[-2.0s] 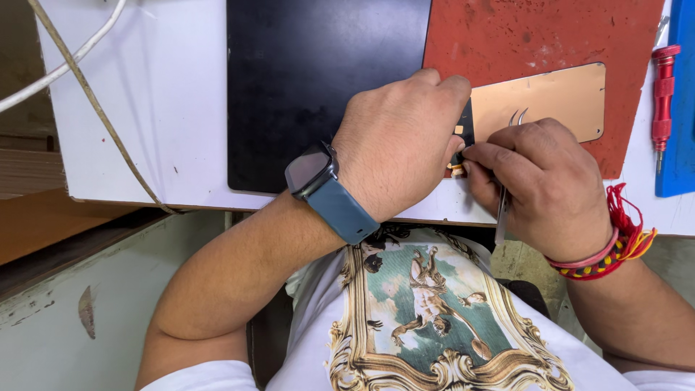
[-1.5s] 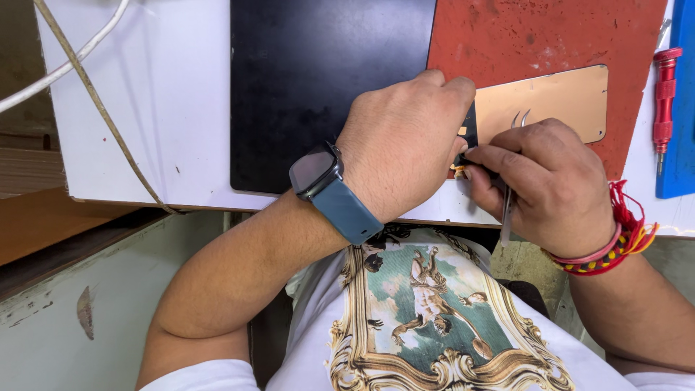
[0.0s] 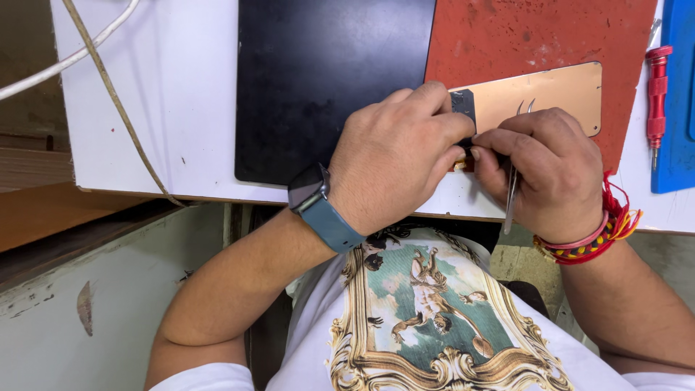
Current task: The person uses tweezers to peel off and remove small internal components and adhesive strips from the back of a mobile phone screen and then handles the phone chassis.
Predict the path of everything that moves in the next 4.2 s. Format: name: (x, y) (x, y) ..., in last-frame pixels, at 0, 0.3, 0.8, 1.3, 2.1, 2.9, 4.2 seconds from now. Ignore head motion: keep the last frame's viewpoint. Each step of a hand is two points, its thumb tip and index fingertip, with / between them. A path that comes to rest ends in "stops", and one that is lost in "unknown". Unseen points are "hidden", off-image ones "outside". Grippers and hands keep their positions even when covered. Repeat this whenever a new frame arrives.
curved metal tweezers: (514, 168) (519, 166) (536, 172) (601, 202) (562, 187) (558, 174) (568, 172)
small black adhesive piece: (467, 143) (475, 143) (492, 141) stops
left hand: (458, 153)/(461, 138) (466, 154)/(461, 144) (465, 157)/(464, 133) (446, 193)/(456, 154) (442, 182)/(447, 159) (438, 179)/(448, 158) (443, 179)/(448, 160)
right hand: (478, 147)/(484, 138) (486, 141)/(493, 133) (504, 158)/(500, 137) (571, 183)/(585, 185) (536, 182)/(555, 181) (524, 145)/(522, 133) (541, 170)/(557, 169)

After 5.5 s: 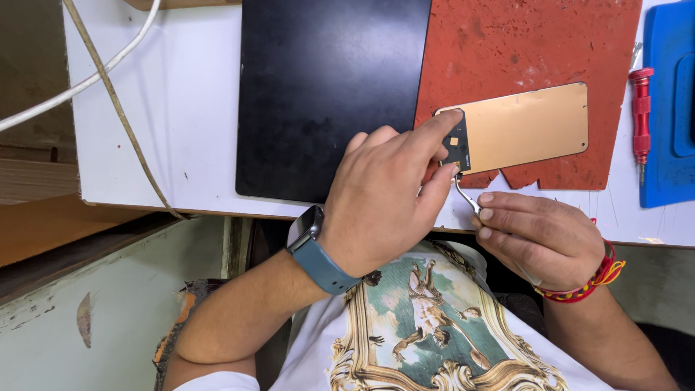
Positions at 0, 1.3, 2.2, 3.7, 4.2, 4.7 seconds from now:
left hand: (447, 172)/(457, 113) (445, 168)/(464, 131) (442, 164)/(462, 136) (455, 150)/(468, 124) (457, 149)/(472, 120) (457, 149)/(473, 120)

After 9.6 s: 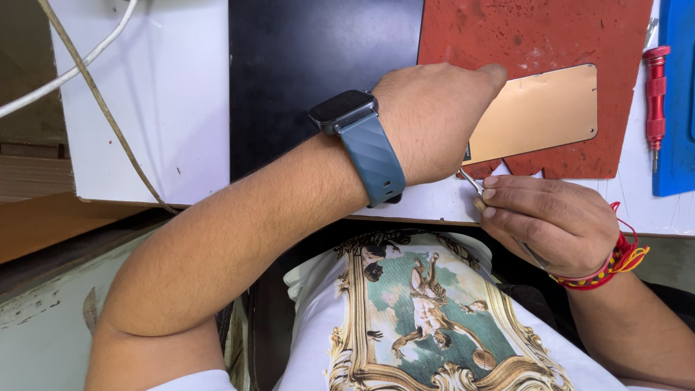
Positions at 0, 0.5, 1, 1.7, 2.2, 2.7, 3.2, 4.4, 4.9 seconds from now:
curved metal tweezers: (501, 216) (501, 216) (525, 227) (516, 188) (607, 205) (565, 190) (642, 183) (629, 160) (619, 154)
left hand: (457, 133)/(481, 96) (463, 132)/(481, 95) (460, 135)/(476, 117) (435, 188)/(451, 161) (448, 213)/(456, 155) (470, 228)/(463, 132) (468, 214)/(458, 139) (548, 219)/(577, 119) (548, 217)/(581, 115)
right hand: (477, 211)/(493, 212) (477, 210)/(492, 211) (497, 207)/(512, 216) (492, 193)/(467, 164) (579, 176)/(596, 163) (541, 181)/(565, 177) (622, 171)/(651, 177) (597, 136)/(630, 145) (583, 138)/(611, 146)

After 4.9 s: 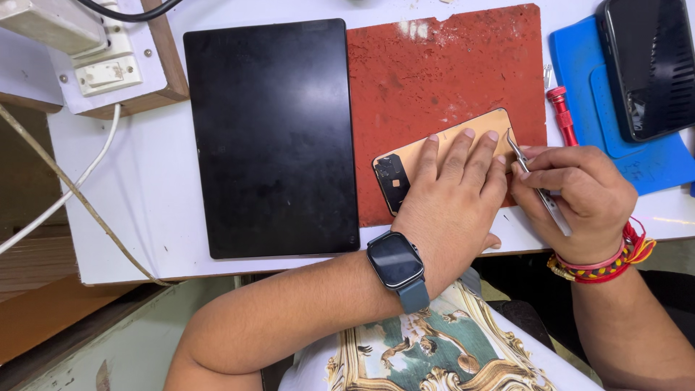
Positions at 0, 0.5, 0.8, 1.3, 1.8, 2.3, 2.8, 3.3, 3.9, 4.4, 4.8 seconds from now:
curved metal tweezers: (539, 184) (532, 182) (536, 185) (577, 194) (552, 152) (555, 153) (570, 143) (655, 172) (546, 254) (515, 259) (450, 264)
left hand: (496, 244)/(499, 155) (494, 241)/(498, 156) (495, 242)/(499, 155) (488, 240)/(494, 160) (492, 241)/(496, 165) (493, 240)/(497, 165) (493, 238)/(496, 165) (474, 242)/(486, 165) (397, 240)/(405, 199) (396, 244)/(402, 198) (394, 241)/(399, 201)
right hand: (509, 172)/(528, 178) (507, 170)/(521, 177) (510, 169)/(529, 180) (555, 160)/(562, 169) (514, 135)/(526, 129) (533, 134)/(540, 128) (559, 120)/(567, 125) (669, 176)/(637, 174) (508, 224)/(531, 228) (476, 230)/(501, 235) (415, 242)/(425, 245)

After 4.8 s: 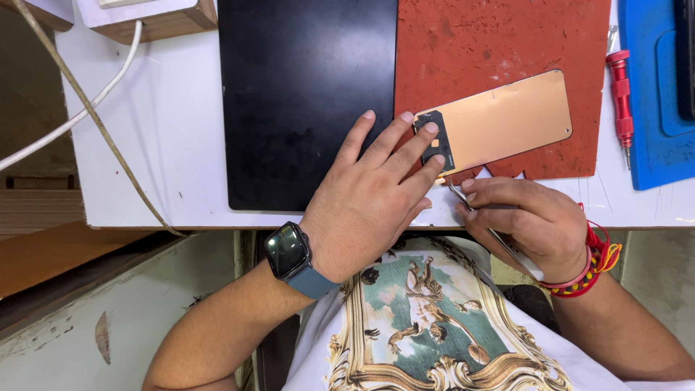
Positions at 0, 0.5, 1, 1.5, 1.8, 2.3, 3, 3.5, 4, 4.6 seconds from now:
curved metal tweezers: (492, 230) (485, 224) (487, 221) (503, 204) (489, 191) (493, 195) (591, 207) (577, 199) (569, 213) (569, 202)
left hand: (425, 204)/(435, 161) (424, 203)/(435, 160) (425, 202)/(435, 160) (424, 205)/(431, 160) (423, 211)/(416, 188) (423, 198)/(425, 170) (432, 192)/(438, 135) (429, 296)/(441, 268) (303, 219)/(300, 199) (309, 263)/(315, 238)
right hand: (450, 206)/(467, 208) (445, 205)/(457, 203) (449, 204)/(462, 204) (479, 180)/(467, 172) (464, 180)/(447, 157) (463, 174)/(460, 156) (665, 162)/(563, 134) (623, 160)/(552, 140) (613, 161)/(549, 153) (597, 174)/(559, 167)

